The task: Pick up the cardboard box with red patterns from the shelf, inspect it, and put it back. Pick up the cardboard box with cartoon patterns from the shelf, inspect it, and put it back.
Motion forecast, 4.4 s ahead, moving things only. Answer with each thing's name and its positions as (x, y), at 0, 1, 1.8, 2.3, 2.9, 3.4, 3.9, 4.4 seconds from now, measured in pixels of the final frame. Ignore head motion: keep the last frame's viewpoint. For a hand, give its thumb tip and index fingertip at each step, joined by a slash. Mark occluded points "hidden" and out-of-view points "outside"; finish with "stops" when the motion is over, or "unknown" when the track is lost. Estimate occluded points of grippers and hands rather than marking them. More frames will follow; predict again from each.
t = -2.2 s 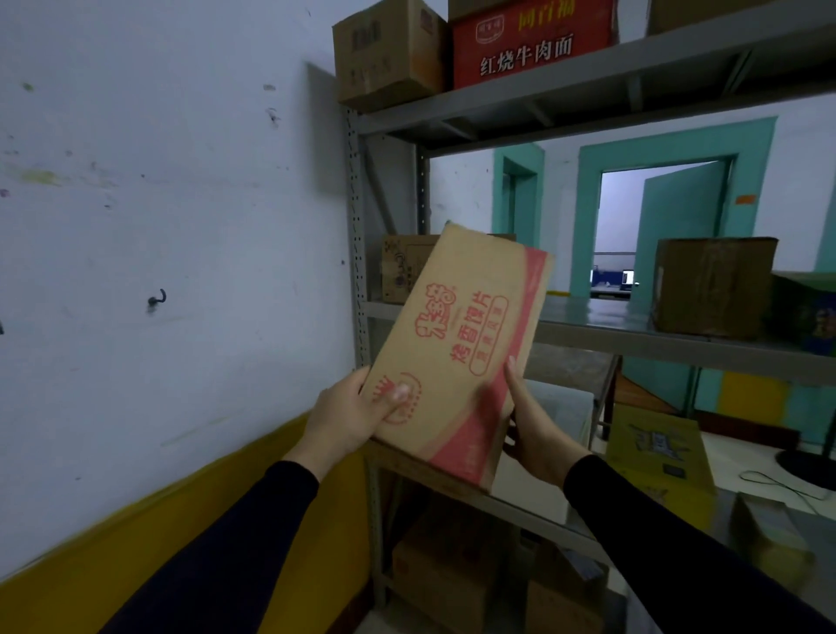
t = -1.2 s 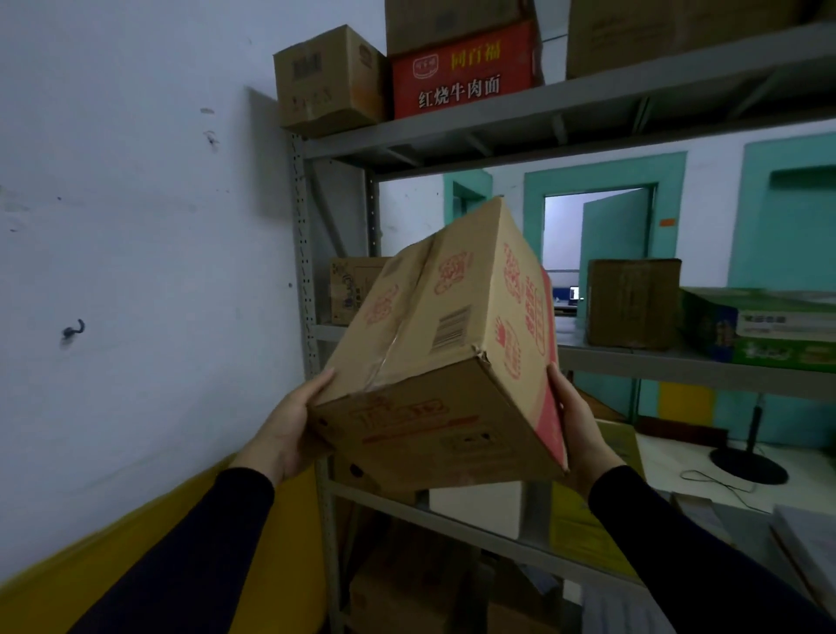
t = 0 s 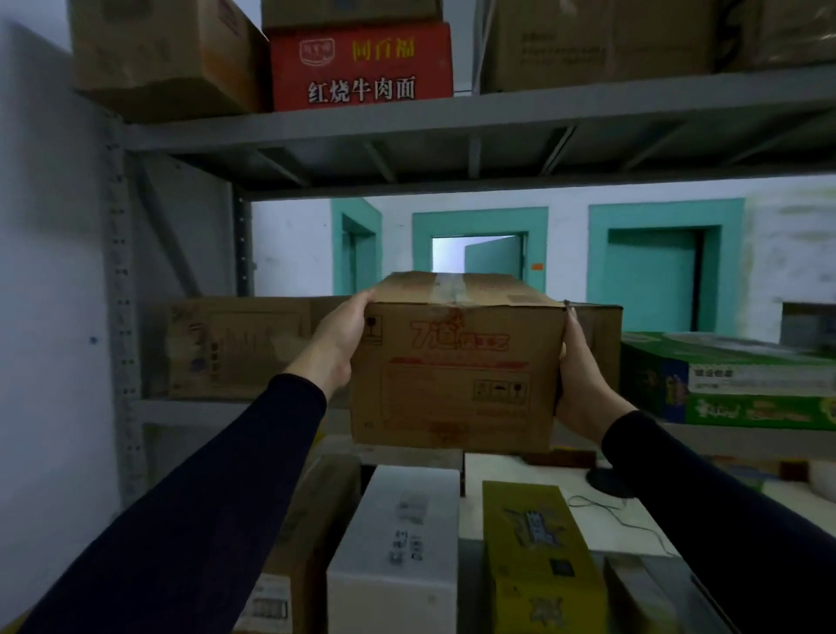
cardboard box with red print: (457, 366) (437, 361) (438, 358) (444, 354) stops
cardboard box with cartoon boy and blue logo: (242, 346) (242, 346) (242, 346) (242, 346) (235, 347) (251, 347) (247, 346) (196, 354)
left hand: (377, 288)/(400, 306) (347, 338)/(381, 350) (353, 342)/(375, 355) (302, 304)/(315, 314) (147, 317)/(169, 321) (167, 324)/(196, 333) (168, 323)/(193, 332) (47, 317)/(91, 330)
right hand: (566, 307)/(507, 322) (503, 329)/(478, 347) (492, 328)/(486, 342) (436, 291)/(432, 300) (294, 305)/(322, 312) (324, 321)/(307, 330) (320, 323)/(300, 331) (321, 320)/(291, 322)

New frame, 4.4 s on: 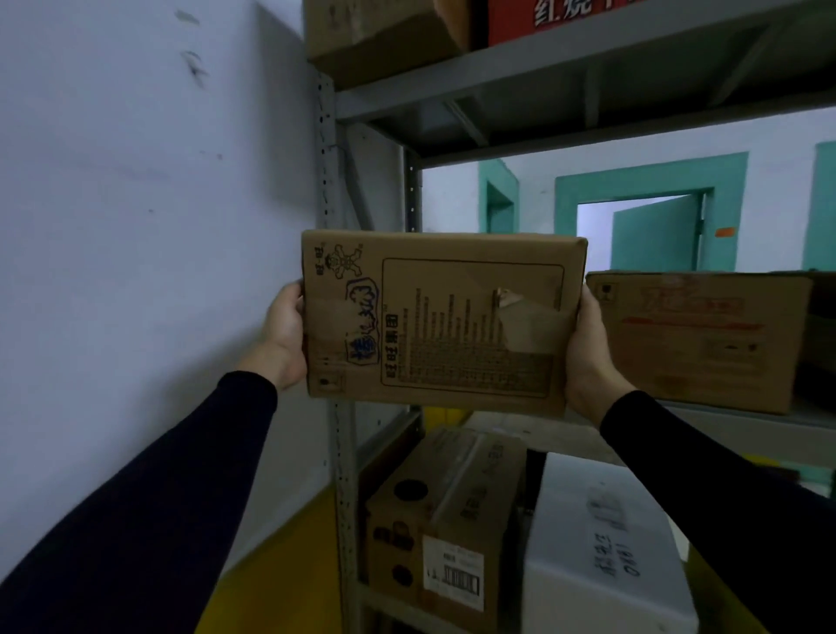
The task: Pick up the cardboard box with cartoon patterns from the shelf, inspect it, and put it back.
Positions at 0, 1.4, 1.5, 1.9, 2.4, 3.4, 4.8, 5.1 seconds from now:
cardboard box with cartoon boy and blue logo: (441, 322) outside outside (319, 616) (336, 580) (350, 572) (336, 540) (327, 507)
left hand: (312, 279)/(349, 292) outside (42, 633)/outside (74, 588)/(121, 627) outside/(150, 601) (73, 486)/(155, 545) outside/(164, 520) outside/(148, 507)
right hand: (577, 286)/(531, 289) (507, 597)/(441, 633) (516, 598)/(449, 631) (519, 538)/(463, 562) (500, 591)/(479, 562) (525, 592)/(514, 621) (494, 569)/(481, 524) (493, 569)/(486, 505)

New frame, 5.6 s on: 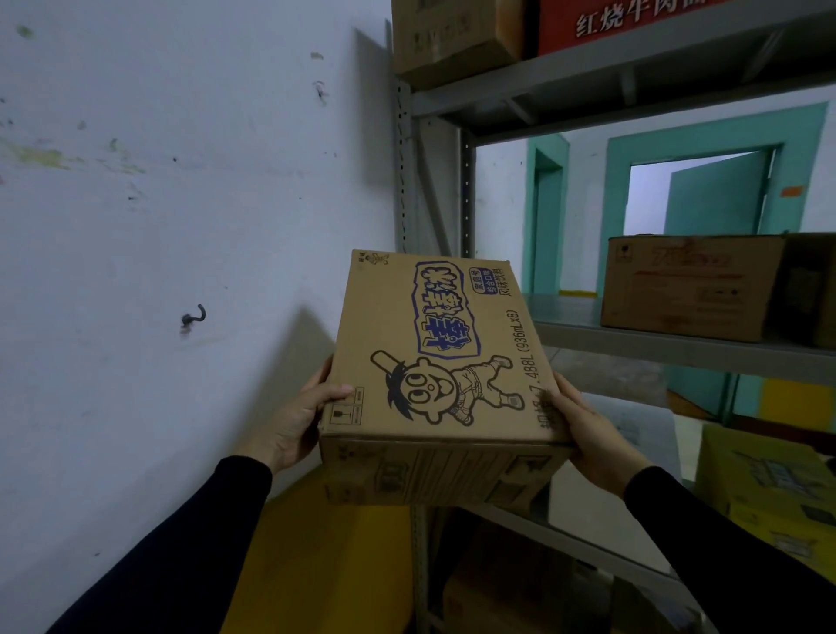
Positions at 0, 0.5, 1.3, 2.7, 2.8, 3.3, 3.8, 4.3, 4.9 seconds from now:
cardboard box with cartoon boy and blue logo: (441, 376) (455, 414) (451, 426) (462, 390) (460, 382) (455, 356) (464, 374) (450, 377) (453, 363)
left hand: (364, 392)/(357, 357) (337, 346)/(375, 366) (337, 381)/(349, 402) (410, 353)/(423, 352) (404, 341)/(412, 337) (358, 358)/(367, 374) (339, 325)/(346, 351) (388, 351)/(398, 337) (409, 348)/(403, 323)
right hand: (544, 383)/(536, 368) (573, 366)/(533, 385) (543, 350)/(534, 331) (510, 379)/(521, 361) (528, 370)/(529, 364) (575, 314)/(546, 334) (575, 345)/(558, 356) (522, 365)/(489, 372) (520, 367)/(492, 368)

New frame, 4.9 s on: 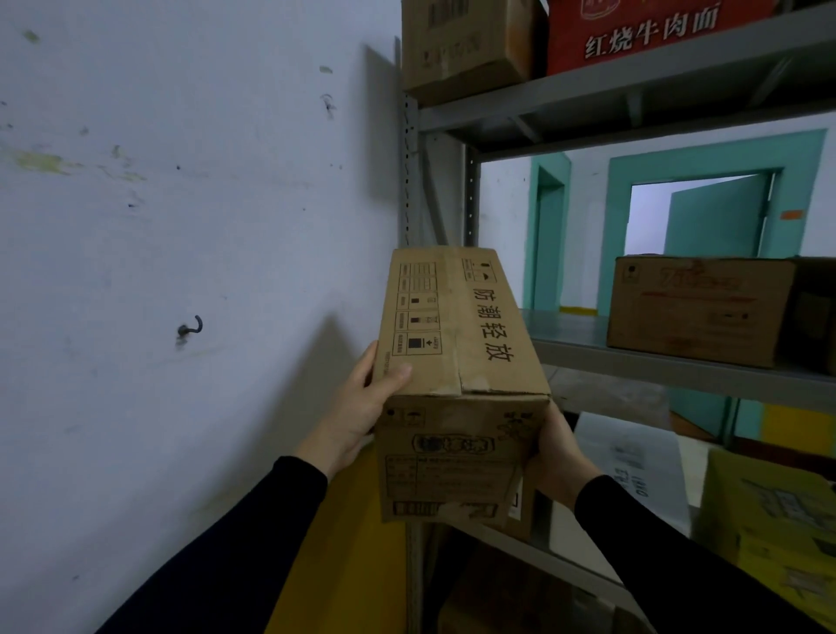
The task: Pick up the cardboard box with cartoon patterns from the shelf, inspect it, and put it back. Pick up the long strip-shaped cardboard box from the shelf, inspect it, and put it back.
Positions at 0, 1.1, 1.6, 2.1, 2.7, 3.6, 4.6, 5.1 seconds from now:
cardboard box with cartoon boy and blue logo: (457, 383) (535, 296) (514, 302) (498, 295) (509, 295) (509, 295) (511, 287) (511, 287)
long cardboard box with black dots and barcode labels: (521, 503) (521, 503) (521, 503) (521, 503) (521, 503) (521, 503) (521, 503) (485, 429)
left hand: (413, 368)/(407, 340) (420, 289)/(461, 299) (423, 280)/(452, 293) (426, 273)/(449, 284) (438, 283)/(454, 295) (438, 281)/(450, 298) (447, 364)/(445, 370) (444, 414)/(432, 422)
right hand: (526, 388)/(497, 389) (683, 269)/(650, 271) (625, 257)/(583, 262) (573, 269)/(549, 274) (567, 281)/(552, 300) (567, 286)/(555, 302) (500, 389)/(511, 401) (522, 440)/(545, 452)

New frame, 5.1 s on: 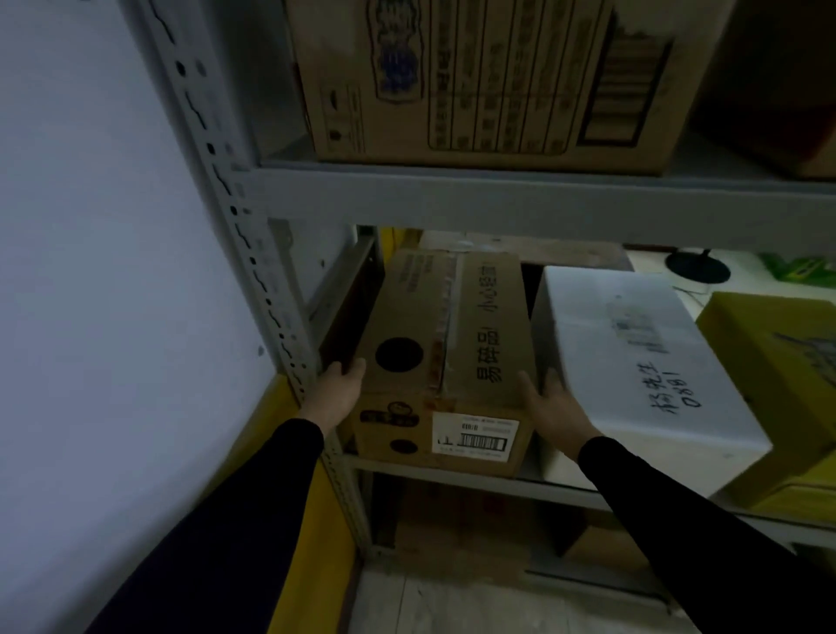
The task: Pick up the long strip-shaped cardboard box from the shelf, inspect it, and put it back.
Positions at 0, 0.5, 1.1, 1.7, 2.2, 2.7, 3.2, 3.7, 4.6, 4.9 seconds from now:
long cardboard box with black dots and barcode labels: (444, 359) (445, 362) (452, 358) (435, 467) outside outside outside outside outside outside
left hand: (363, 353)/(340, 360) (369, 358)/(346, 370) (365, 318)/(346, 336) (313, 542)/(316, 519) unknown
right hand: (517, 371)/(544, 372) (512, 382)/(516, 387) (560, 358)/(545, 371) (784, 524)/(701, 547) unknown

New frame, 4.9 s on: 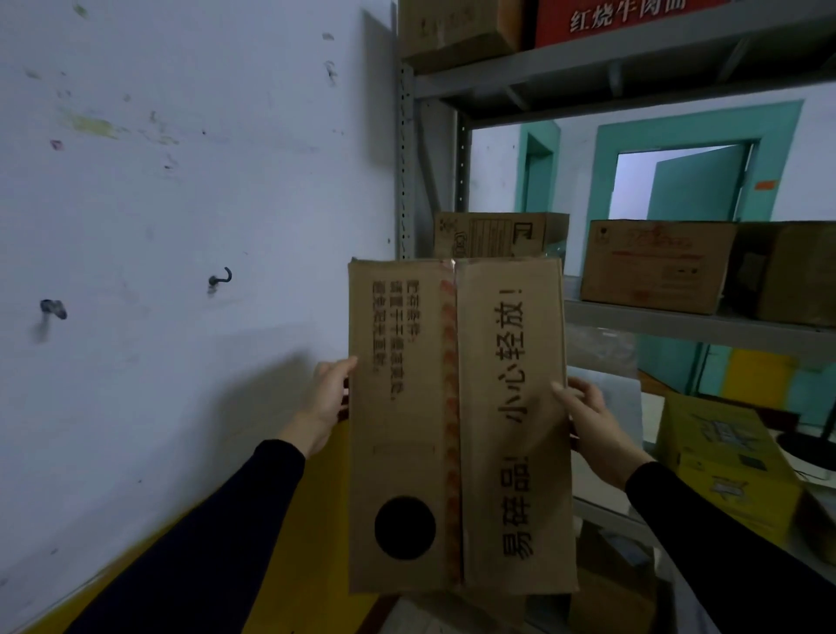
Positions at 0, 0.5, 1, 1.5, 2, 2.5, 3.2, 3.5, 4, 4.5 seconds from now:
long cardboard box with black dots and barcode labels: (458, 425) (458, 386) (457, 395) (452, 424) (459, 398) (453, 340) (453, 379) (462, 372) (475, 341) (481, 346)
left hand: (358, 356)/(372, 369) (324, 317)/(362, 355) (366, 362)/(378, 377) (336, 322)/(377, 370) (380, 406)/(379, 383) (379, 390)/(369, 369) (357, 396)/(361, 389) (370, 385)/(361, 384) (412, 384)/(415, 382) (391, 360)/(398, 359)
right hand: (551, 381)/(556, 377) (607, 348)/(550, 368) (535, 412)/(530, 403) (542, 452)/(526, 404) (543, 392)/(535, 410) (537, 426)/(534, 403) (556, 376)/(537, 404) (568, 380)/(548, 390) (519, 391)/(544, 362) (541, 379)/(551, 365)

